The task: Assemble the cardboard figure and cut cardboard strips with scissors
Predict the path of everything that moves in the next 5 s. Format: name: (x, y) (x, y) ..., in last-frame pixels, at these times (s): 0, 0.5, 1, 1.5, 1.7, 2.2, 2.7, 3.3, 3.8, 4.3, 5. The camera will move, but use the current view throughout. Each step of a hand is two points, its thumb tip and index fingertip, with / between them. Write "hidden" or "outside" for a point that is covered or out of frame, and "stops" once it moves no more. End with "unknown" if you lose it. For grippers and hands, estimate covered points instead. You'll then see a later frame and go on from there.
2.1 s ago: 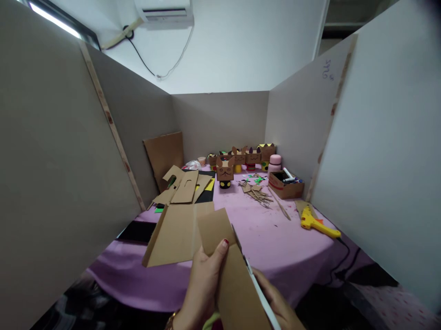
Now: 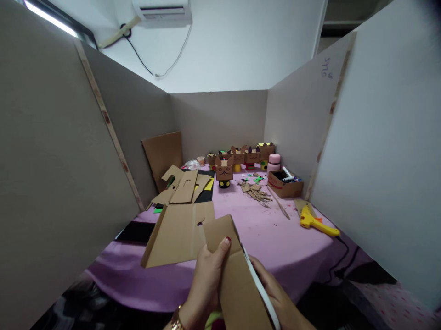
rectangular cardboard strip: (236, 279) (235, 278) (238, 280) (240, 280) (241, 280) (236, 275) (233, 244) (232, 240) (226, 237) (215, 235) (214, 236)
white-handled scissors: (253, 273) (251, 271) (249, 263) (250, 257) (251, 256) (253, 246) (260, 247) (259, 252) (257, 258) (266, 248) (277, 240)
left hand: (230, 239)/(230, 236) (226, 231)/(225, 229) (227, 234)/(228, 232) (231, 234)/(232, 237) (233, 234)/(233, 237) (225, 226)/(224, 225) (219, 227)/(233, 227) (222, 238)/(250, 249) (218, 235)/(242, 241) (208, 231)/(227, 232) (209, 232)/(218, 231)
right hand: (251, 287)/(240, 254) (250, 289)/(239, 256) (247, 282)/(237, 254) (245, 273)/(238, 247) (245, 272)/(239, 248) (252, 260)/(246, 242) (249, 265)/(253, 241) (248, 268)/(252, 246) (246, 275)/(251, 252) (260, 256)/(263, 241) (256, 248)/(246, 239)

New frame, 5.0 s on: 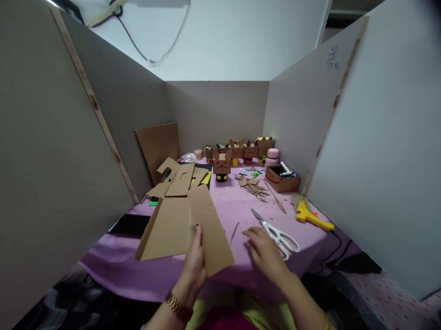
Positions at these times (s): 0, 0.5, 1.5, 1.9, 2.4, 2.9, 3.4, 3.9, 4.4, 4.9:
rectangular cardboard strip: (210, 230) (211, 230) (227, 265) (232, 254) (231, 239) (227, 243) (223, 253) (225, 244) (227, 241) (227, 241)
thin cardboard sliver: (234, 233) (248, 263) hidden hidden hidden hidden hidden hidden hidden hidden
left hand: (205, 226)/(214, 225) (206, 230)/(210, 224) (221, 229)/(234, 232) (227, 243)/(234, 244) (231, 247)/(228, 233) (225, 239)/(225, 232) (216, 234)/(218, 229) (216, 234)/(216, 225) (212, 233)/(200, 211) (214, 234)/(202, 212)
right hand: (251, 242)/(242, 233) (257, 257)/(255, 265) (238, 233)/(233, 238) (246, 226)/(243, 230) (239, 242)/(236, 240) (237, 248)/(232, 243) (233, 253)/(231, 253) (239, 246)/(237, 250) (247, 245)/(240, 243) (246, 246)/(240, 245)

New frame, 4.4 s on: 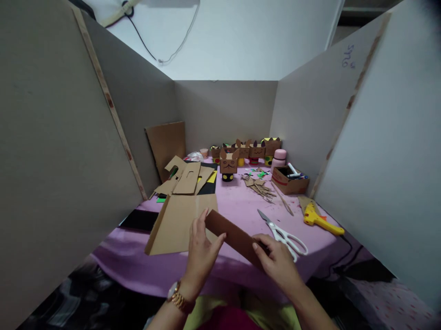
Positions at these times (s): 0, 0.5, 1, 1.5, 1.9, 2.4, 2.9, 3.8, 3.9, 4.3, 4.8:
rectangular cardboard strip: (236, 239) (236, 239) (235, 244) (233, 246) (234, 232) (226, 233) (220, 233) (218, 213) (216, 209) (211, 187) (213, 194)
left hand: (221, 231)/(209, 209) (222, 232)/(211, 210) (220, 234)/(211, 216) (207, 229)/(207, 226) (205, 228)/(200, 225) (223, 238)/(222, 236) (228, 236)/(228, 235) (216, 221)/(215, 211) (213, 216)/(214, 206) (202, 192)/(206, 188) (205, 195)/(208, 193)
right hand: (255, 244)/(248, 242) (254, 245)/(248, 244) (254, 246)/(247, 247) (259, 243)/(253, 243) (268, 232)/(264, 227) (262, 236)/(260, 232) (243, 262)/(239, 269) (281, 240)/(280, 234) (282, 241)/(280, 235) (284, 240)/(279, 234) (281, 236)/(281, 227)

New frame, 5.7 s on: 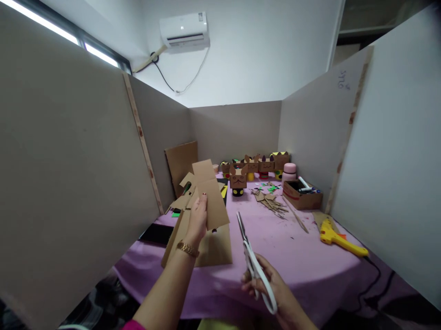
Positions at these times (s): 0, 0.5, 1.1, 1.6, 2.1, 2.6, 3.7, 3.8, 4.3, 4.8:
rectangular cardboard strip: (210, 193) (214, 198) (218, 200) (221, 201) (221, 203) (222, 203) (226, 208) (227, 209) (228, 210) (231, 216)
white-handled scissors: (252, 258) (251, 264) (254, 264) (254, 264) (254, 265) (254, 266) (257, 269) (257, 268) (260, 269) (262, 268)
left hand: (207, 194)/(211, 193) (211, 197)/(216, 197) (215, 200)/(221, 200) (216, 203)/(222, 202) (218, 204)/(222, 202) (218, 204)/(225, 203) (231, 213)/(230, 211) (231, 214)/(231, 213) (233, 216)/(233, 214) (237, 221)/(236, 217)
right hand: (248, 283)/(246, 256) (245, 274)/(246, 256) (247, 273)/(247, 257) (248, 271)/(247, 257) (249, 272)/(249, 257) (250, 276)/(249, 258) (250, 277)/(252, 259) stops

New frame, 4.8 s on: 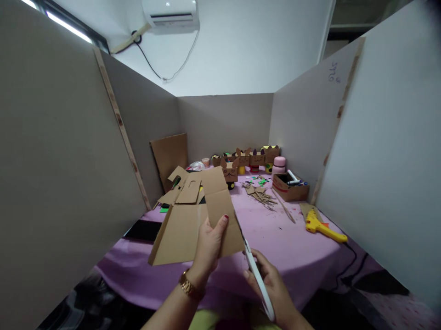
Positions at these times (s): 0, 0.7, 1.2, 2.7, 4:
rectangular cardboard strip: (221, 211) (224, 215) (226, 218) (232, 240) (236, 255)
white-handled scissors: (252, 262) (255, 265) (256, 264) (261, 270) (262, 272)
left hand: (227, 217)/(227, 212) (230, 222)/(227, 218) (228, 217)/(229, 216) (231, 219)/(231, 216) (231, 223)/(231, 221)
right hand: (243, 270)/(242, 253) (244, 270)/(243, 253) (243, 270)/(240, 255) (248, 287)/(242, 249) (249, 289)/(242, 257)

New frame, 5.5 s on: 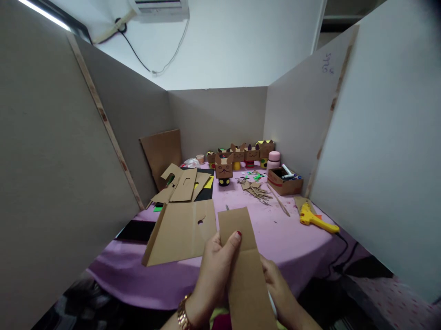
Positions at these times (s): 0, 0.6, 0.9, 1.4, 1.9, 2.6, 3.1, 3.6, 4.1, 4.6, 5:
rectangular cardboard strip: (245, 273) (238, 264) (238, 267) (243, 268) (244, 271) (245, 271) (246, 271) (248, 273) (248, 274) (251, 275) (236, 255)
white-handled scissors: (269, 298) (258, 265) (257, 267) (259, 262) (259, 264) (260, 261) (261, 262) (260, 256) (259, 256) (260, 251) (264, 242)
left hand: (236, 231)/(238, 228) (225, 222)/(226, 219) (225, 223)/(226, 220) (230, 227)/(231, 223) (231, 229)/(231, 227) (235, 233)/(237, 229) (234, 232)/(235, 229) (238, 234)/(240, 232) (237, 234)/(239, 233) (241, 236)/(243, 236) (221, 220)/(222, 216)
right hand: (241, 279)/(234, 253) (249, 278)/(239, 245) (247, 280)/(236, 250) (248, 281)/(238, 246) (248, 281)/(239, 251) (248, 274)/(240, 244) (250, 276)/(241, 245) (249, 273)/(239, 242) (248, 271)/(241, 246) (248, 264)/(243, 244) (259, 254)/(254, 238)

